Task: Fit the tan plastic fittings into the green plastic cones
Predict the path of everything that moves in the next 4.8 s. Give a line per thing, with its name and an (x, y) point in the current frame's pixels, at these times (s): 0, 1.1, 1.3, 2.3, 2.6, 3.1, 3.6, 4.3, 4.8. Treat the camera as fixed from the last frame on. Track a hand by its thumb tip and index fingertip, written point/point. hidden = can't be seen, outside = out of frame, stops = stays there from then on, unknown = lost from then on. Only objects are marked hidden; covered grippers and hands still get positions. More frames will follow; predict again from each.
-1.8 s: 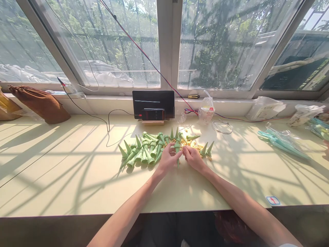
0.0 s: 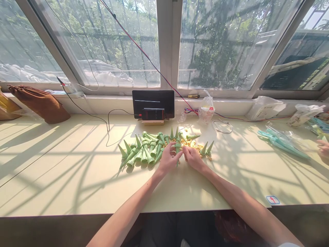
green plastic cone: (178, 148) (178, 148) (177, 147) (181, 149) (180, 150) (178, 150) (138, 161) (113, 153) (115, 152)
left hand: (184, 151)/(178, 145) (183, 152)/(180, 143) (182, 149)/(178, 143) (181, 154)/(183, 145) (183, 153)/(182, 156) (183, 153)/(179, 157) (145, 162)/(142, 164) (118, 156)/(117, 156) (120, 157)/(119, 156)
right hand: (183, 146)/(188, 158) (182, 145)/(189, 155) (184, 144)/(187, 155) (185, 145)/(182, 145) (183, 146)/(181, 147) (184, 144)/(182, 148) (183, 147)/(181, 153) stops

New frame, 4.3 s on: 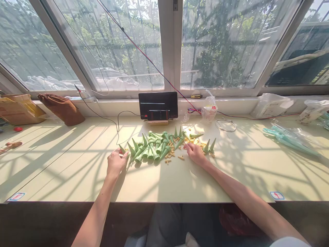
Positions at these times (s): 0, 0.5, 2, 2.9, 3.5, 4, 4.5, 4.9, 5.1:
green plastic cone: hidden hidden hidden hidden (171, 140) (179, 144) stops
left hand: (127, 152)/(126, 152) (129, 153)/(128, 153) (177, 146)/(176, 147) (174, 147)/(171, 146) (175, 138)/(176, 138) (179, 138)/(180, 139) stops
right hand: (185, 144)/(184, 151) (185, 144)/(184, 151) (183, 146)/(184, 151) (184, 147)/(185, 151) (184, 145)/(184, 151) (181, 150)/(186, 156) stops

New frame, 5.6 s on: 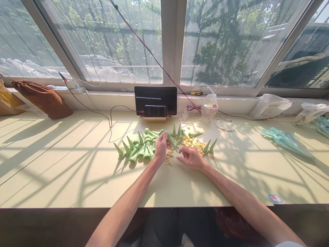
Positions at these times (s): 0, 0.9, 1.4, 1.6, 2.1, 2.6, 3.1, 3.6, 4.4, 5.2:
green plastic cone: (172, 142) (170, 142) (173, 145) (175, 146) (176, 149) (177, 149) stops
tan plastic fitting: (178, 158) (175, 163) (177, 155) (179, 151) (184, 145) stops
left hand: (168, 131)/(171, 135) (166, 131)/(171, 136) (172, 134)/(173, 142) (174, 135)/(174, 145) (178, 137)/(178, 144) (179, 137)/(178, 140) (178, 138)/(181, 140) (179, 139)/(180, 140) stops
right hand: (178, 158)/(181, 156) (174, 165)/(175, 168) (178, 156)/(177, 159) (179, 152)/(180, 155) (184, 145)/(184, 149) (184, 145)/(184, 149) (186, 144)/(185, 144) (185, 145)/(184, 144) stops

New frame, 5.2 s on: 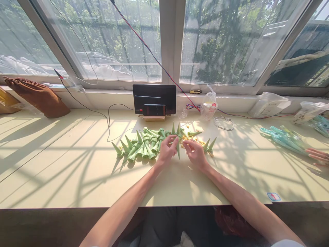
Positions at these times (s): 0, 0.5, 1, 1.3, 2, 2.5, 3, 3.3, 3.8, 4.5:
left hand: (179, 138)/(179, 139) (180, 140)/(179, 140) (179, 137)/(179, 138) (179, 138)/(179, 140) (180, 140)/(180, 141) (180, 140)/(180, 140) (177, 137)/(179, 139) (179, 138)/(179, 139) (179, 139)/(180, 141) (178, 138)/(177, 146)
right hand: (185, 144)/(181, 145) (184, 144)/(182, 145) (183, 143)/(182, 144) (183, 144)/(183, 147) (184, 144)/(185, 150) (184, 143)/(187, 151) (181, 145)/(183, 150) stops

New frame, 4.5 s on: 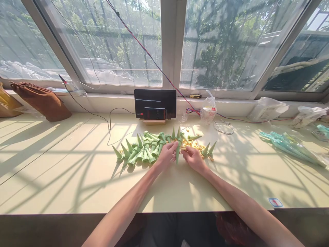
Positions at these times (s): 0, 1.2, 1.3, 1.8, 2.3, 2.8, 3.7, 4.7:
left hand: (179, 142)/(178, 150) (181, 145)/(183, 141) (181, 144)/(183, 141) (181, 144)/(182, 144) (179, 143)/(180, 150) (181, 144)/(182, 144) (181, 145)/(182, 143) (180, 143)/(181, 148)

